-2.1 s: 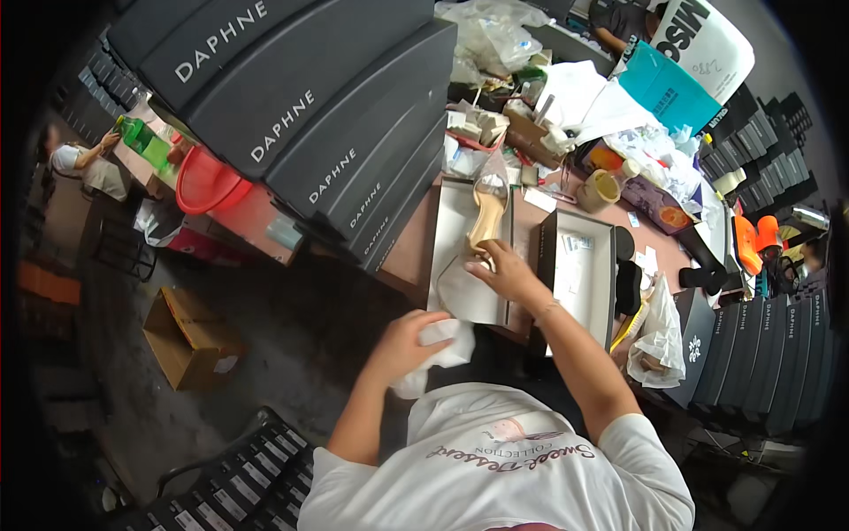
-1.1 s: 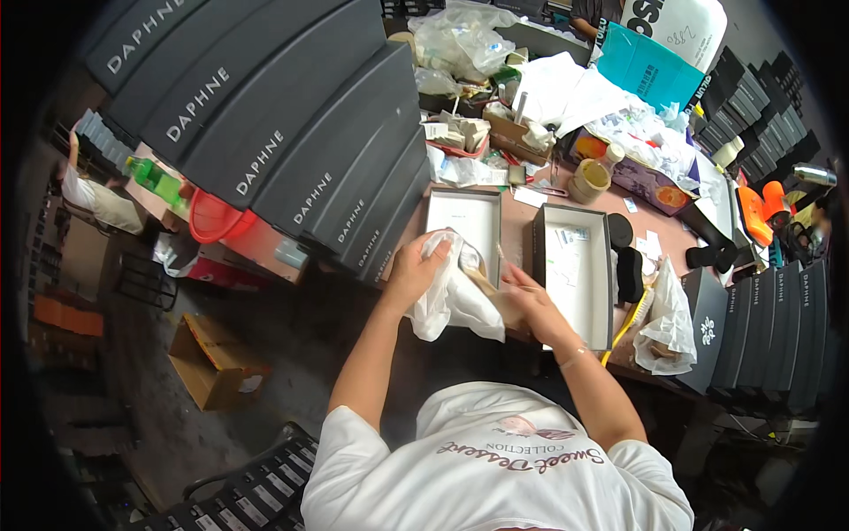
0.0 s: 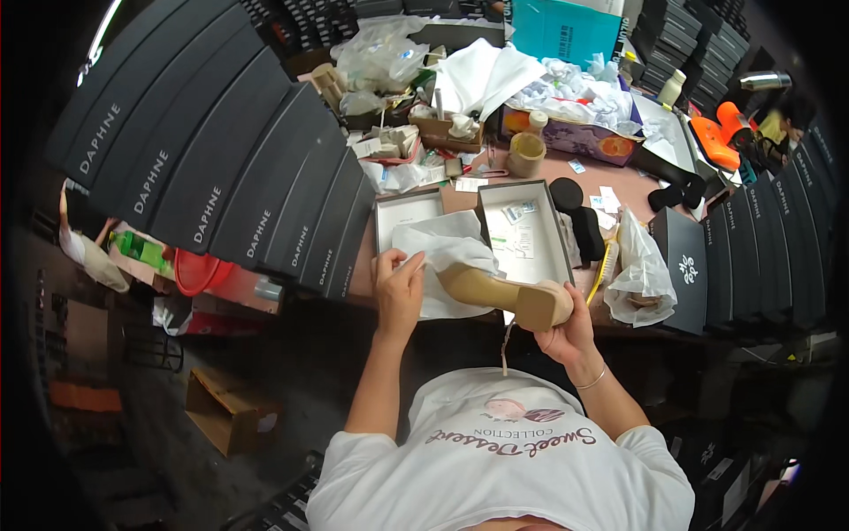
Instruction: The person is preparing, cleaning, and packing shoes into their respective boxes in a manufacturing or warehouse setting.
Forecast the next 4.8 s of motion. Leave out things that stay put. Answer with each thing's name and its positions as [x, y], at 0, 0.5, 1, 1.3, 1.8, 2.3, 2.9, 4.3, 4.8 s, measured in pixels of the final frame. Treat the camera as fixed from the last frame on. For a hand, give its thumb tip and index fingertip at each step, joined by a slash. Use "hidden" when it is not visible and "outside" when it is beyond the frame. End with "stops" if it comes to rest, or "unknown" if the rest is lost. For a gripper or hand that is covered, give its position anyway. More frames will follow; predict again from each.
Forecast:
white shoe dust bag: [444, 259] [497, 235] [571, 239] [690, 257] [694, 280] stops
shoe in a white dust bag: [639, 275] [639, 275] [639, 275] [639, 275] [655, 268] [653, 264] [549, 305] [541, 300] [517, 293]
left hand: [417, 269]/[421, 254] [509, 302]/[531, 291] [560, 360]/[583, 352] [612, 308]/[634, 272] [643, 276]/[657, 269] [664, 258]/[669, 255] [517, 289]/[532, 286] [522, 313]/[526, 288] [489, 280]/[512, 277]
right hand: [569, 284]/[536, 284] [502, 289]/[493, 275] [559, 285]/[552, 261] [672, 283]/[682, 259] [653, 306]/[661, 286] [632, 297]/[635, 289] [555, 372]/[549, 335] [543, 338]/[540, 331] [571, 343]/[573, 297]

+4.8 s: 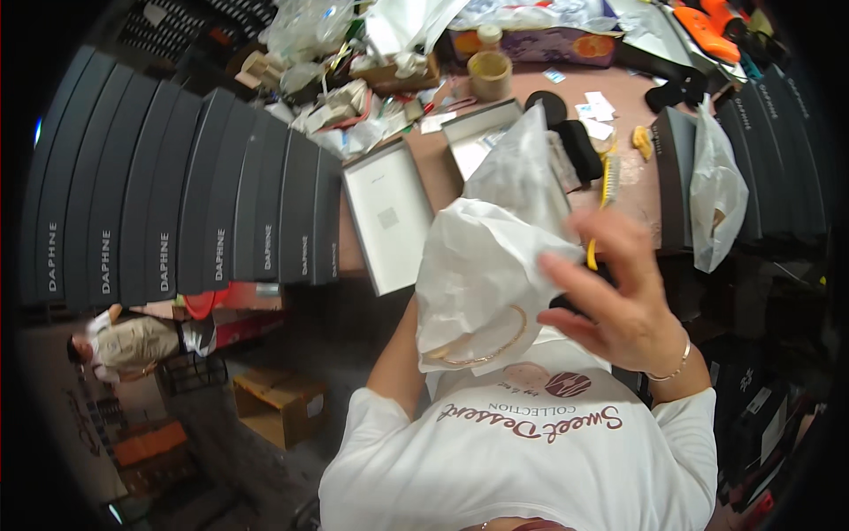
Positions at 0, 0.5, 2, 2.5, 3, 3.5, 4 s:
white shoe dust bag: [716, 189] [716, 189] [716, 189] [739, 186] [505, 189] [520, 160] [499, 192]
shoe in a white dust bag: [491, 252] [439, 251] [532, 213] [599, 244] stops
dark grey shoebox base: [488, 146] [488, 146] [488, 146] [488, 146] [488, 146] [488, 146] [495, 204]
dark grey shoebox lid: [391, 216] [391, 216] [391, 216] [391, 216] [391, 216] [391, 216] [379, 199]
left hand: [469, 231]/[500, 218] [425, 225]/[485, 217] [511, 234]/[496, 226] [601, 244]/[604, 220] [527, 226]/[537, 213] [502, 161]/[481, 144] [416, 227]/[408, 206]
right hand: [563, 309]/[550, 259] [502, 329]/[452, 294] [613, 241]/[619, 216] [753, 160]/[752, 161] [546, 327]/[547, 321] [533, 212]/[528, 171] [538, 246]/[543, 207]

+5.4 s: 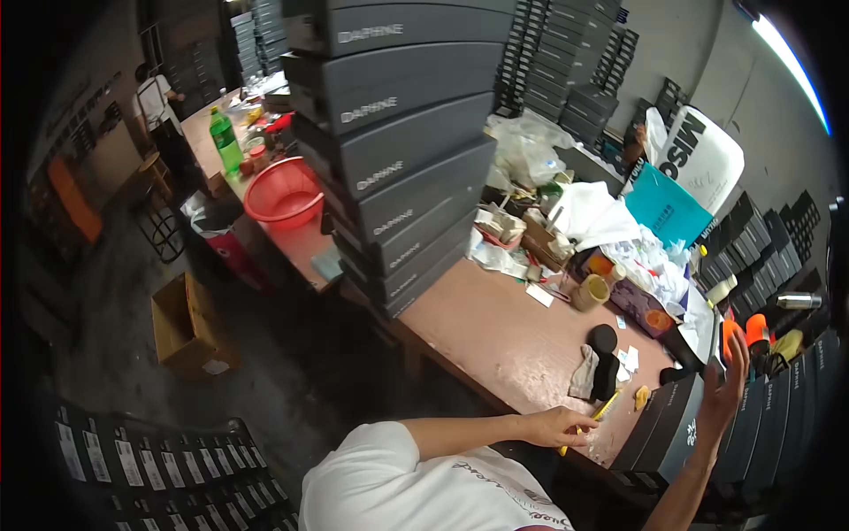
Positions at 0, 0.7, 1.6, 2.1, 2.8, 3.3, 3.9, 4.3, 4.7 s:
dark grey Daphne shoebox base: hidden [352, 32] [508, 357] [557, 361] stops
dark grey Daphne shoebox lid: hidden outside [543, 364] [459, 329] stops
pink glitter ankle-strap shoe: hidden hidden hidden [566, 338] [566, 338] [542, 356] [554, 373] [541, 388] [538, 382]
white foam wrapping sheet: hidden hidden hidden [530, 362] [541, 361] [588, 355] stops
white toe insert pad: hidden hidden hidden hidden hidden [524, 344] [525, 353] [508, 301] [486, 309]
crumpled paper ball: hidden hidden hidden hidden [535, 377] [559, 365] [582, 353] [569, 344] [545, 354]
left hand: [585, 441]/[598, 423] [551, 391]/[558, 367] [499, 354]/[502, 349] [463, 354]/[468, 319] [500, 353]/[506, 345] [519, 347]/[522, 339] [522, 357]/[525, 348] [504, 308]/[506, 298] [525, 385]/[527, 380]
right hand: [718, 374]/[735, 350] [448, 52]/[408, 16] [570, 394]/[554, 395] [530, 391]/[549, 358] [572, 371]/[574, 359] [524, 378]/[529, 372] [578, 362]/[578, 348] [565, 355]/[566, 349] [542, 364]/[546, 361]

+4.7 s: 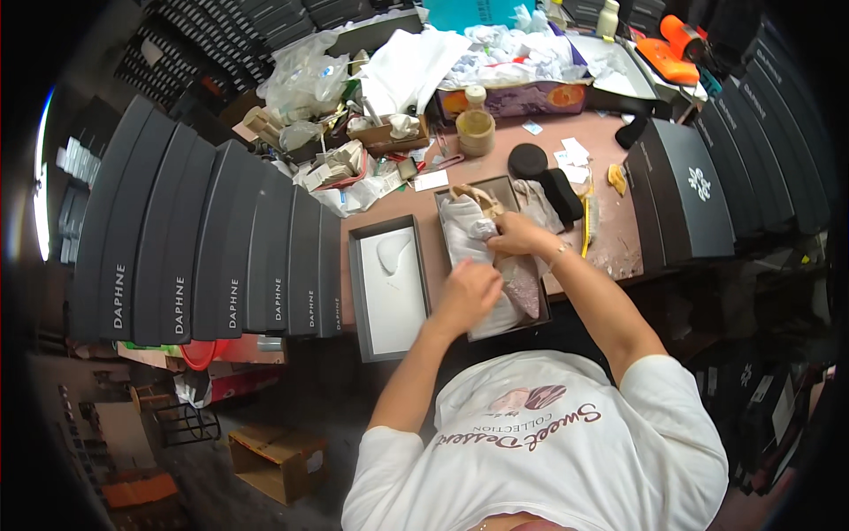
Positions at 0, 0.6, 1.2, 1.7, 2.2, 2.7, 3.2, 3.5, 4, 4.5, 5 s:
pink glitter ankle-strap shoe: [507, 259] [451, 393] [459, 316] [474, 326] [481, 327] [477, 330] [485, 323] [460, 328] [474, 314] [473, 325] [472, 332]
crumpled paper ball: [487, 232] [494, 401] [470, 244] [472, 252] stops
white toe insert pad: hidden hidden [446, 287] [456, 301] [473, 312] [490, 323] [487, 308] [542, 212] [525, 254] [479, 342] [459, 311]
left hand: [491, 283]/[489, 274] [473, 321]/[496, 334] [467, 337]/[449, 295] [486, 344]/[452, 308] [496, 348]/[453, 311] [460, 332]/[460, 306] [475, 318]/[468, 300] [458, 326]/[459, 311] [448, 308]/[474, 301] [454, 321]/[474, 310] [446, 331]/[470, 312]
right hand: [493, 243]/[497, 234] [508, 393]/[490, 385] [483, 273]/[480, 264] [485, 324]/[480, 308] [469, 324]/[474, 315] [512, 317]/[492, 306] [511, 303]/[509, 300] [516, 247]/[515, 243] [529, 241]/[528, 237] [486, 356]/[475, 335] [481, 329]/[463, 317]

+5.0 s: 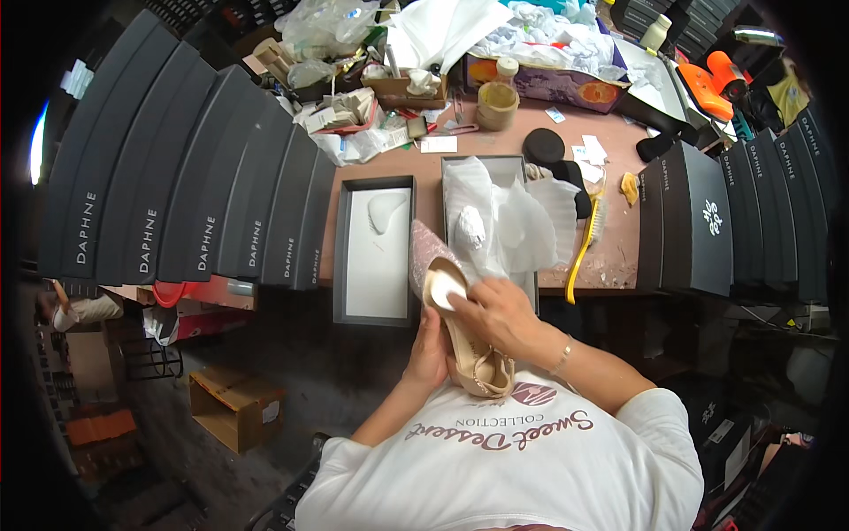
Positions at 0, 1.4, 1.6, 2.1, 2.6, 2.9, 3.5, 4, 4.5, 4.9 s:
pink glitter ankle-strap shoe: [455, 312] [415, 324] [420, 318] [434, 316] [436, 319] [384, 297] stops
pink glitter ankle-strap shoe: hidden hidden hidden hidden hidden hidden [471, 251] [464, 248] [488, 241] [484, 276]
white foam wrapping sheet: [515, 223] [515, 223] [515, 223] [515, 223] [515, 223] [515, 223] [375, 198] [353, 234] [361, 243] [361, 243]
crumpled paper ball: [471, 227] [428, 211] [426, 231] [417, 292] [408, 280] [392, 228] hidden hidden hidden hidden
white toe insert pad: [447, 288] [400, 302] [404, 292] hidden hidden hidden hidden hidden hidden hidden
crumpled paper ball: hidden hidden hidden hidden hidden hidden hidden hidden [502, 229] [478, 236]
left hand: [429, 306]/[456, 290] [408, 311]/[430, 309] [416, 311]/[428, 301] [441, 332]/[434, 300] [445, 332]/[443, 301] [406, 276]/[366, 234] [371, 256]/[358, 242] [405, 225]/[402, 215] [462, 246]/[451, 233] [469, 262]/[466, 239]
right hand: [466, 312]/[450, 296] [433, 219]/[427, 198] [435, 212]/[438, 207] [443, 309]/[433, 290] [414, 295]/[403, 240] [508, 235]/[529, 174] [478, 270]/[483, 229] [471, 287]/[477, 276] [470, 298]/[468, 281] [483, 268]/[486, 239]

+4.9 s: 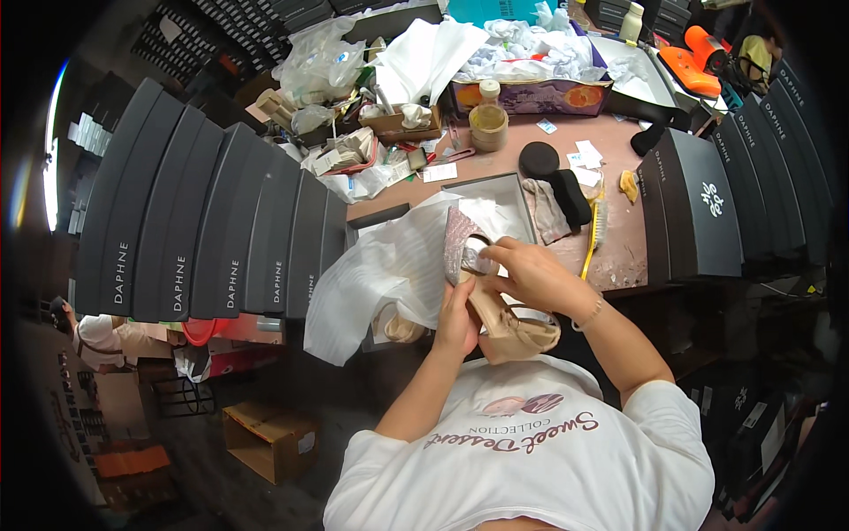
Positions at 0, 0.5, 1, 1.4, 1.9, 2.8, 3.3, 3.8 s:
pink glitter ankle-strap shoe: [488, 292] [438, 306] [463, 309] [474, 315] [473, 316] [470, 323] [418, 328] [422, 323]
white foam wrapping sheet: [378, 272] [378, 272] [378, 272] [378, 272] [378, 272] [378, 272] [366, 312] [377, 297]
crumpled paper ball: [478, 256] [475, 278] [488, 254] hidden hidden hidden hidden hidden
white toe insert pad: hidden hidden hidden [499, 262] [475, 283] [420, 304] [396, 314] [403, 303]
left hand: [473, 281]/[470, 260] [422, 305]/[427, 290] [440, 298]/[459, 293] [442, 295]/[467, 289] [433, 300]/[469, 291] [463, 315]/[465, 300] [403, 328]/[421, 315] [404, 321]/[424, 310]
right hand: [485, 285]/[484, 258] [489, 287]/[488, 268] [523, 259]/[519, 252] [497, 283]/[486, 246] [495, 292]/[487, 283] [465, 301]/[456, 292] [403, 282]/[397, 277] [396, 231]/[396, 226]

